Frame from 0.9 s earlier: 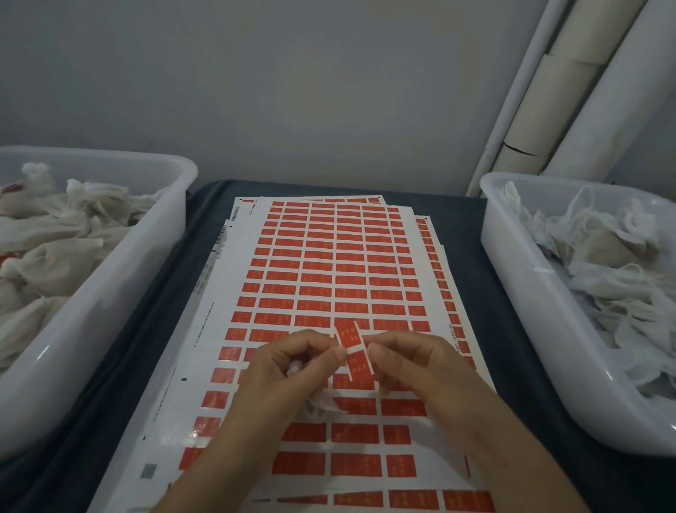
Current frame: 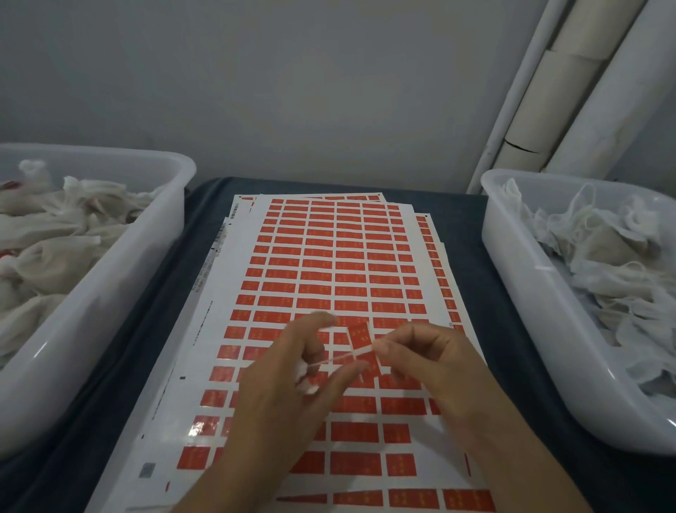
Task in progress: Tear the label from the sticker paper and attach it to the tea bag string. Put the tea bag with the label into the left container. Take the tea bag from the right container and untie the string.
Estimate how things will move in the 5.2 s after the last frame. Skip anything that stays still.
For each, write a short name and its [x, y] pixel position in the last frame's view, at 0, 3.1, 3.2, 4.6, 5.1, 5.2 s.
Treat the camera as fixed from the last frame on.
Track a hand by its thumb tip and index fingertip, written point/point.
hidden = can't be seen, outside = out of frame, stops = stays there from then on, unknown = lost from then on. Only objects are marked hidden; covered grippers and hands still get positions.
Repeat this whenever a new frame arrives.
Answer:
right hand: [385, 347]/[372, 354] [615, 359]/[603, 360] [614, 358]/[614, 363] [397, 317]/[381, 304] [325, 372]/[337, 352] [335, 369]/[338, 352]

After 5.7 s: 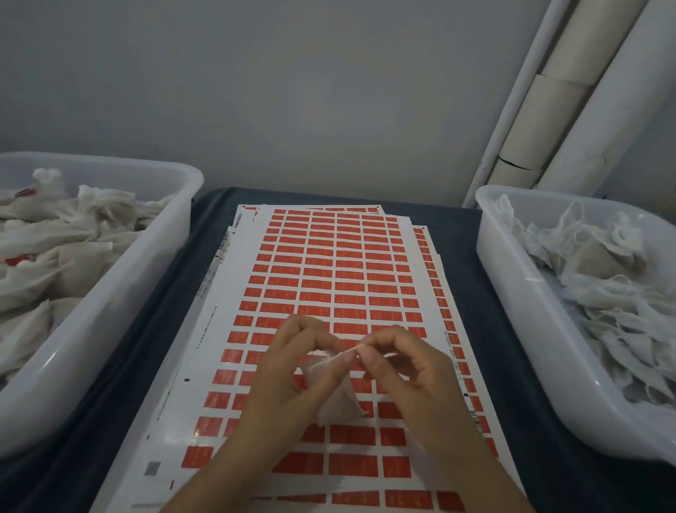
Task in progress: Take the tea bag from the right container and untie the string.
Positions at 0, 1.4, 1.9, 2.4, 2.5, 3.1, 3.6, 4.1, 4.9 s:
white tea bag with string: [336, 396] [339, 351] [350, 379] [346, 383] [350, 380] [377, 408] [370, 386] [384, 379] [317, 383]
left hand: [356, 354]/[351, 356] [329, 342]/[332, 389] unknown
right hand: [362, 353]/[352, 351] [374, 345]/[365, 341] [342, 369]/[342, 333] [344, 375]/[331, 350] [340, 386]/[335, 352] [348, 364]/[337, 369] [360, 352]/[339, 351] [377, 341]/[366, 317] [465, 404]/[464, 372]

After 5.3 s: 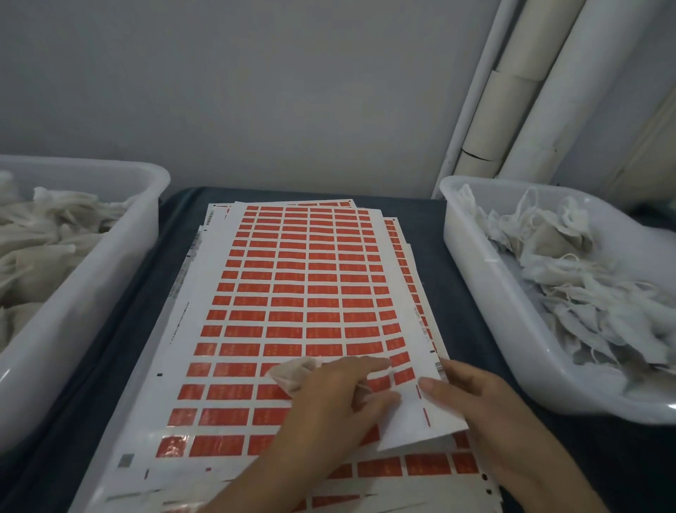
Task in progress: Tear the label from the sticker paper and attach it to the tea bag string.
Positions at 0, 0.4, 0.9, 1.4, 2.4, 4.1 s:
white tea bag with string: [294, 374] [285, 372] [287, 370] [288, 367] [301, 366] [296, 351]
red label sticker: [393, 379] [382, 367] [379, 371] [374, 374] [346, 338] [364, 247]
sheet of red stickers: [298, 310] [294, 306] [295, 308] [295, 309] [298, 295] [298, 295]
left hand: [404, 380]/[400, 339] [392, 375]/[393, 357] [383, 393]/[386, 379] [372, 403]/[378, 383] [350, 332]/[355, 329] [355, 353]/[358, 349]
right hand: [411, 385]/[407, 363] [393, 382]/[385, 366] [372, 383]/[372, 360] [373, 394]/[375, 368] [437, 368]/[450, 340] [340, 319]/[362, 264]

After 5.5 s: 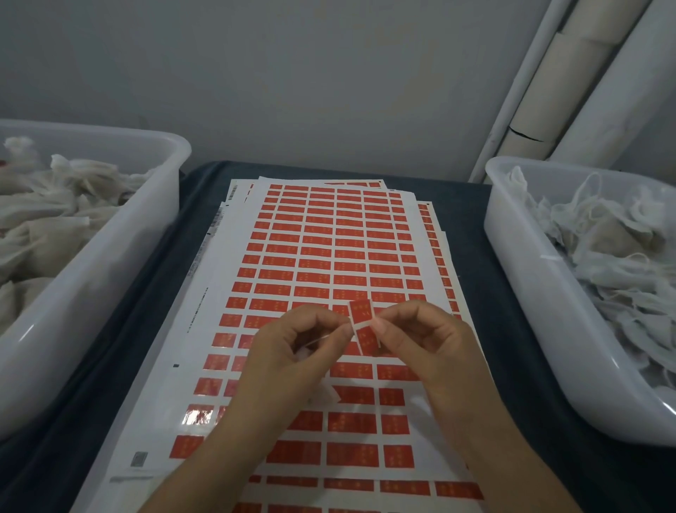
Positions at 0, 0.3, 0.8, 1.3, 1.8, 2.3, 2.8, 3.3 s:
white tea bag with string: [320, 387] [324, 388] [317, 391] [319, 396] [318, 398] [321, 408] [324, 419] [328, 426]
red label sticker: [364, 326] [364, 327] [355, 322] [366, 335] [373, 328] [376, 344] [358, 319] [362, 322]
left hand: [353, 326]/[357, 330] [356, 326]/[361, 330] [347, 324]/[355, 335] [360, 337]/[360, 346] [358, 341]/[370, 339] [386, 349]/[384, 321] [346, 330]/[358, 325] [355, 338]/[368, 333]
right hand: [379, 330]/[372, 323] [377, 332]/[371, 324] [384, 338]/[369, 318] [385, 333]/[377, 332] [384, 321]/[389, 329] [395, 343]/[388, 348] [374, 328]/[370, 308] [378, 332]/[366, 320]

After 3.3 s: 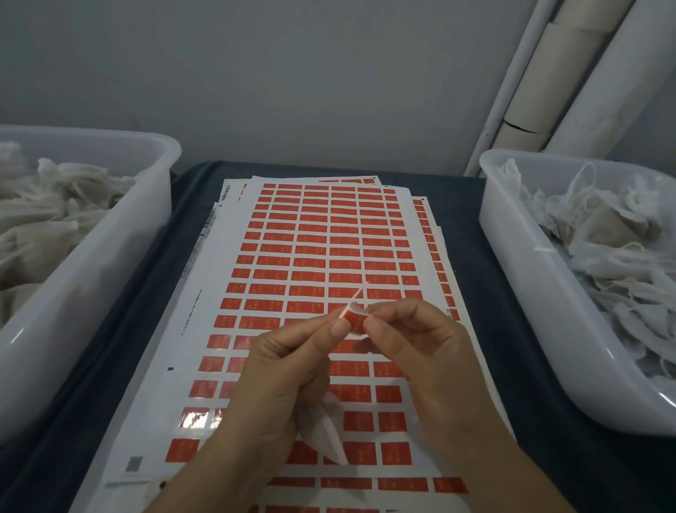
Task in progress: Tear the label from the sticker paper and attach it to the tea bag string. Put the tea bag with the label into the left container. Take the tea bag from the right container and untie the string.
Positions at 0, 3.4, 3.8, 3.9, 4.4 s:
white tea bag with string: hidden [504, 319] [351, 330] [350, 332] [353, 363]
left hand: [347, 336]/[361, 331] [488, 465]/[453, 288] [346, 302]/[343, 313] [347, 306]/[338, 318] [387, 334]/[361, 310]
right hand: [371, 329]/[359, 318] [528, 275]/[512, 258] [412, 285]/[389, 280] [415, 282]/[398, 269] [381, 328]/[376, 318]

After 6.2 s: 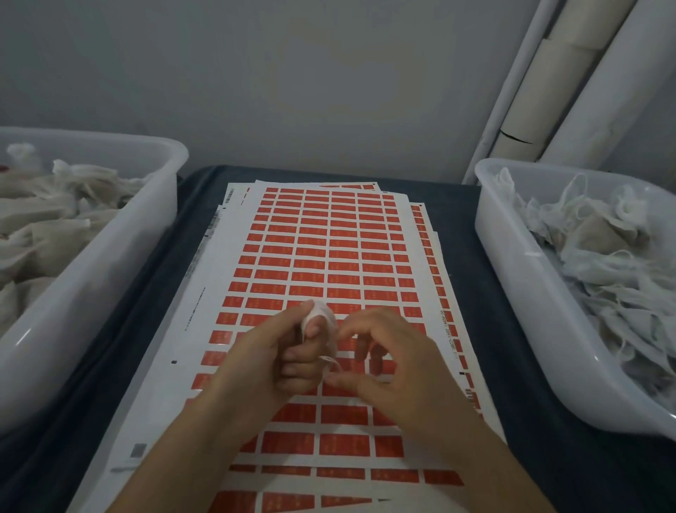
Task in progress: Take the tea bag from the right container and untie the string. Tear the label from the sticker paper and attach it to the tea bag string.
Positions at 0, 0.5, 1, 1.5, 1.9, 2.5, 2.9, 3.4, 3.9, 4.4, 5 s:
white tea bag with string: [321, 326] [309, 316] [358, 368] [365, 376] [365, 368] [378, 394] [369, 357] [373, 366] [303, 361] [275, 360] [265, 361]
sheet of red stickers: [317, 285] [317, 285] [317, 285] [317, 285] [317, 285] [317, 285] [317, 285] [317, 285] [317, 285] [315, 288] [299, 289]
left hand: [312, 304]/[316, 346] [298, 296]/[304, 341] [383, 358]/[385, 380] [368, 361]/[383, 360] [365, 354]/[368, 345] [347, 331]/[344, 308] [365, 350]/[360, 346] [305, 293]/[301, 314] [296, 287]/[316, 302] [387, 368]/[390, 338] [385, 352]/[377, 325]
right hand: [319, 375]/[324, 346] [381, 331]/[370, 332] [356, 326]/[353, 329] [362, 338]/[348, 328] [353, 353]/[343, 330] [364, 345]/[336, 353] [368, 327]/[348, 332] [365, 328]/[341, 316] [421, 297]/[420, 301] [419, 321]/[423, 311] [383, 360]/[371, 332]

